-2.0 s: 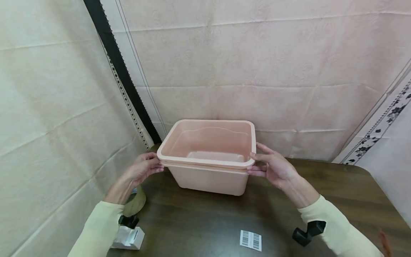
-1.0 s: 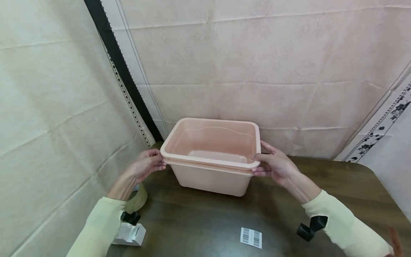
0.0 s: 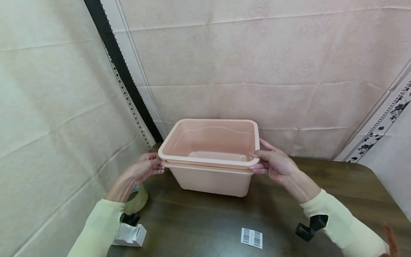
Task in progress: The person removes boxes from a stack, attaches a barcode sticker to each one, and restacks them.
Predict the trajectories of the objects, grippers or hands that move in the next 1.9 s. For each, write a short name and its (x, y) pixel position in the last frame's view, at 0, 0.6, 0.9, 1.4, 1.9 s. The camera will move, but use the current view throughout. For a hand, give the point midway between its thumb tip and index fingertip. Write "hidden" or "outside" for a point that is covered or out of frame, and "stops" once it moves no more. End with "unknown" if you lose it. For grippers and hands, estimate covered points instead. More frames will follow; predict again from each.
right hand: (253, 146) (252, 145) (253, 143) (254, 141) (253, 135)

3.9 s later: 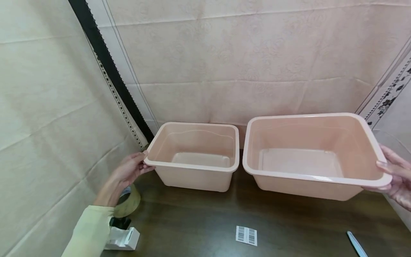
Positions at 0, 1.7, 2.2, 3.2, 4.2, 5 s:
sticker backing sheet: (247, 236) (247, 236) (247, 236) (247, 236) (248, 234) (244, 220)
barcode sticker: (241, 233) (241, 233) (241, 233) (241, 233) (244, 233) (240, 218)
barcode sticker: (252, 237) (252, 237) (252, 237) (252, 237) (252, 235) (250, 224)

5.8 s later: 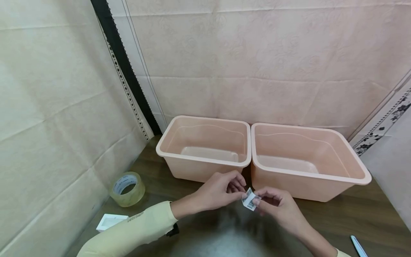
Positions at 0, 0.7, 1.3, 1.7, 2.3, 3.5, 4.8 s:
sticker backing sheet: (250, 200) (250, 197) (251, 197) (257, 200) (243, 235) stops
barcode sticker: (249, 196) (250, 193) (246, 192) (237, 188) (243, 189) (244, 186) (217, 178)
barcode sticker: (252, 205) (250, 201) (254, 201) (261, 203) (248, 235) stops
left hand: (244, 192) (247, 193) (242, 190) (234, 184) (239, 185) (239, 189) (215, 177)
right hand: (252, 201) (249, 195) (252, 196) (257, 202) (245, 224) (244, 192) (220, 180)

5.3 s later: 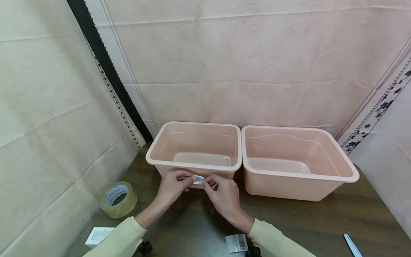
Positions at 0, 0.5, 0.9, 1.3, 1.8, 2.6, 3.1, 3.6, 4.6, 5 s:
barcode sticker: (198, 179) (191, 175) (191, 173) (190, 174) (192, 173) (189, 173) (194, 172) stops
left hand: (195, 178) (189, 174) (186, 174) (185, 174) (185, 175) (182, 174) (186, 173) (184, 171) (213, 206) (238, 239)
right hand: (201, 183) (192, 179) (194, 178) (194, 177) (195, 181) (193, 177) (197, 174) (196, 175) (220, 204) (240, 239)

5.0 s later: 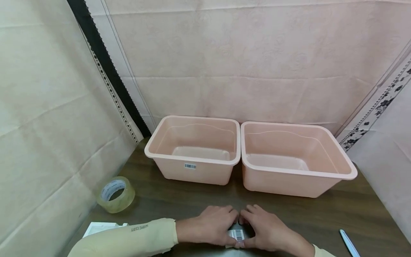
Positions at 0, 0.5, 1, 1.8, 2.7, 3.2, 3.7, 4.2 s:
sticker backing sheet: (236, 236) (237, 237) (240, 225) (236, 210) (237, 207) (235, 207) (230, 212) (227, 216)
barcode sticker: (239, 235) (240, 235) (242, 225) (240, 207) (239, 203) (237, 202) (254, 191) (242, 203)
left hand: (236, 234) (237, 238) (235, 226) (234, 208) (237, 201) (234, 203) (226, 206) (234, 205)
right hand: (237, 235) (245, 240) (238, 229) (243, 211) (235, 202) (237, 203) (254, 193) (244, 203)

